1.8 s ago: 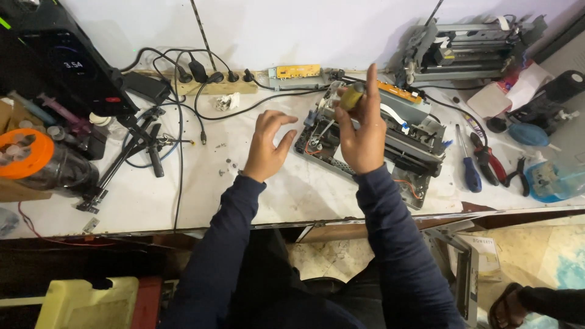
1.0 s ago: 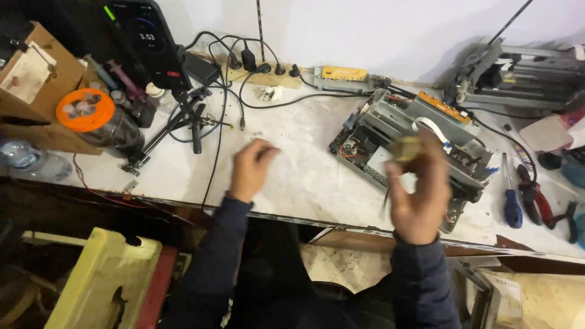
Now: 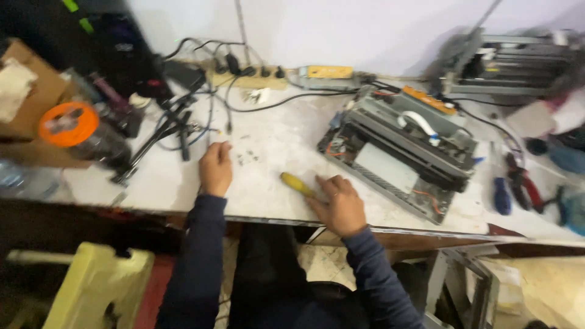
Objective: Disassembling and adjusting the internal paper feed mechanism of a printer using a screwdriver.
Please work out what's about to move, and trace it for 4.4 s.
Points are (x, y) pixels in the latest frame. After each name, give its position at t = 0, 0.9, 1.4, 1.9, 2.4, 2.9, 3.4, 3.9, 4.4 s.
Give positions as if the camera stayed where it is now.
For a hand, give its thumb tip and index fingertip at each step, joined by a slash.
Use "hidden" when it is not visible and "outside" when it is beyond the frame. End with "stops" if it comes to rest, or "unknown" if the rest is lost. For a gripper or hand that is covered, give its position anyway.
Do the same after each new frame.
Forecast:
yellow-handled screwdriver: (306, 190) (306, 183) (306, 183) (306, 183) (306, 183) (294, 175) (318, 200) (416, 254) (465, 240)
left hand: (226, 144)/(228, 148) (297, 140)/(292, 134) (308, 144)/(301, 136) (310, 179)/(308, 167) (332, 165)/(325, 147) (319, 208)/(328, 192) (337, 215)/(346, 215) (358, 172)/(350, 151) (363, 153)/(342, 157)
right hand: (310, 199)/(317, 179) (452, 233)/(461, 228) (375, 222)/(378, 211) (321, 200)/(333, 182) (395, 192)/(409, 181) (464, 230)/(470, 219) (351, 258)/(351, 237) (402, 251)/(396, 246) (466, 234)/(463, 219)

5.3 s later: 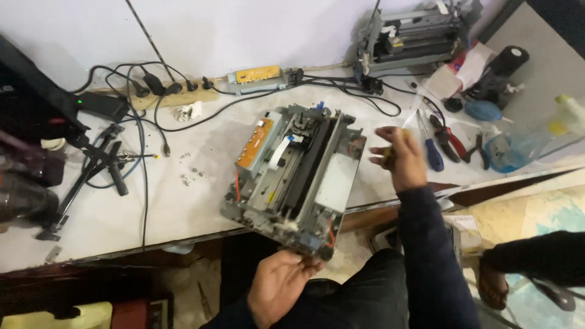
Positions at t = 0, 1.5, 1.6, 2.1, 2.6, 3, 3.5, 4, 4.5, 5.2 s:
yellow-handled screwdriver: (399, 142) (323, 257) (318, 254) (332, 250) (435, 189) (419, 172) (400, 159) stops
open printer mechanism with orange circuit board and white ribbon cable: (297, 178) (332, 145) (332, 145) (332, 145) (328, 144) (332, 143) (336, 143) (320, 151) (297, 160) (293, 159)
left hand: (299, 258)/(312, 249) (315, 225)/(326, 223) (310, 222)/(320, 220) (288, 196)/(290, 186) (294, 202)/(288, 192) (298, 195)/(293, 182) (301, 205)/(290, 187) (269, 208)/(268, 179) (227, 189)/(226, 168) (226, 192)/(228, 182)
right hand: (399, 131)/(385, 133) (327, 263)/(316, 256) (320, 261)/(309, 254) (330, 256)/(324, 247) (428, 190)/(434, 186) (415, 179)/(427, 169) (413, 147)/(418, 144) (405, 163)/(408, 157) (392, 176)/(392, 170) (319, 151)/(335, 163)

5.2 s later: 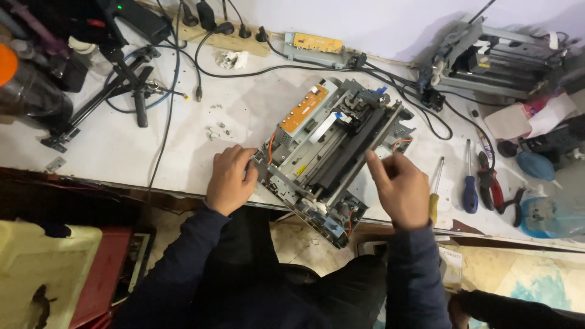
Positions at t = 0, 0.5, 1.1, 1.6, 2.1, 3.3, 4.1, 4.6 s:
open printer mechanism with orange circuit board and white ribbon cable: (331, 154) (329, 155) (330, 155) (330, 154) (336, 155) (360, 167) stops
left hand: (251, 164)/(256, 155) (250, 165)/(255, 154) (250, 164)/(256, 152) (250, 167)/(257, 153) (252, 160)/(254, 147) (382, 173)/(359, 132) (387, 178)/(357, 137) (381, 174)/(357, 131)
right hand: (367, 157)/(377, 174) (350, 146)/(370, 162) (367, 153)/(371, 164) (366, 152)/(371, 162) (412, 155)/(401, 171) (357, 202)/(425, 160) (355, 204)/(419, 159) (354, 204)/(418, 159)

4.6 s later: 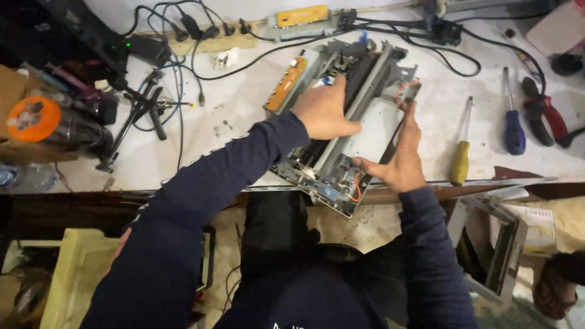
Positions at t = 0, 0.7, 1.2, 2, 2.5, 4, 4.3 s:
yellow-handled screwdriver: (463, 146) (463, 146) (462, 147) (480, 112) (424, 94) (471, 151) (499, 153)
open printer mechanism with orange circuit board and white ribbon cable: (342, 121) (282, 115) (303, 115) (326, 115) (352, 112) (357, 115) (356, 124)
left hand: (369, 127)/(341, 90) (208, 111)/(216, 98) (246, 166)/(231, 136) (274, 166)/(252, 139) (295, 177)/(282, 156) (295, 172)/(286, 160) (288, 163)/(281, 147)
right hand: (354, 166)/(416, 102) (429, 142)/(459, 119) (444, 158)/(462, 143) (449, 124)/(473, 110) (433, 106)/(466, 93) (480, 156)/(518, 142) (517, 158)/(565, 147)

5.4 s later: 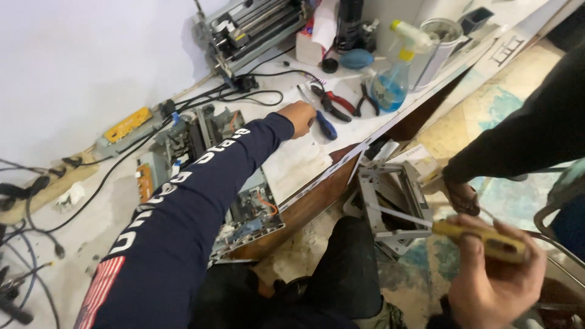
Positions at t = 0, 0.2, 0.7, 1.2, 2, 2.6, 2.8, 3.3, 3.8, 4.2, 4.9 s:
yellow-handled screwdriver: (444, 228) (459, 252) (350, 191) (103, 140) (119, 136) (107, 136) (100, 136) (98, 134) (102, 134) (111, 133) (117, 139)
left hand: (305, 127)/(305, 129) (313, 123)/(312, 121) (236, 115)/(203, 132) (130, 158)/(126, 153) (139, 153)/(139, 145) (129, 146)/(126, 137) (129, 140)/(112, 133) (126, 141)/(109, 142) (135, 144)/(115, 140) (143, 149)/(131, 144) (142, 154)/(148, 153)
right hand: (474, 234)/(499, 227) (482, 252)/(511, 251) (366, 196)/(381, 168) (92, 153)/(59, 123) (105, 149)/(83, 121) (89, 134)/(72, 120) (83, 142)/(62, 114) (75, 148)/(58, 111) (78, 142)/(64, 108) (89, 139)/(68, 104) (98, 134)/(62, 103)

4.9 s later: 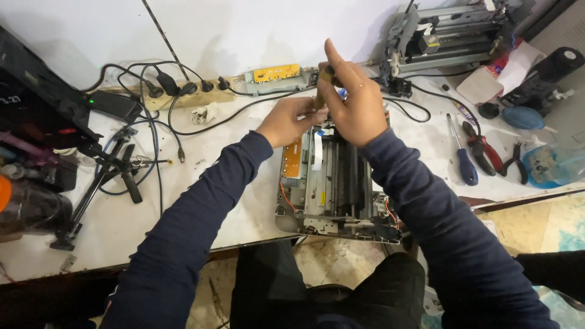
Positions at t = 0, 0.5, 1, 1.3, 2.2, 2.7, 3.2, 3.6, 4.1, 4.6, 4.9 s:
yellow-handled screwdriver: (324, 93) (325, 89) (326, 91) (326, 91) (327, 102) (319, 107) (316, 107) stops
left hand: (323, 114)/(323, 115) (323, 116)/(324, 111) (321, 116)/(327, 110) (327, 120)/(326, 109) (276, 158)/(281, 152) (250, 189)/(255, 184) (276, 211)/(285, 203) (283, 215)/(292, 204) (283, 210)/(290, 204) stops
right hand: (324, 83)/(328, 43) (311, 95)/(330, 42) (311, 100)/(337, 40) (315, 96)/(338, 47) (320, 86)/(331, 61) (313, 85)/(320, 59) (314, 82)/(318, 59) (309, 85)/(313, 62) (317, 86)/(320, 59) stops

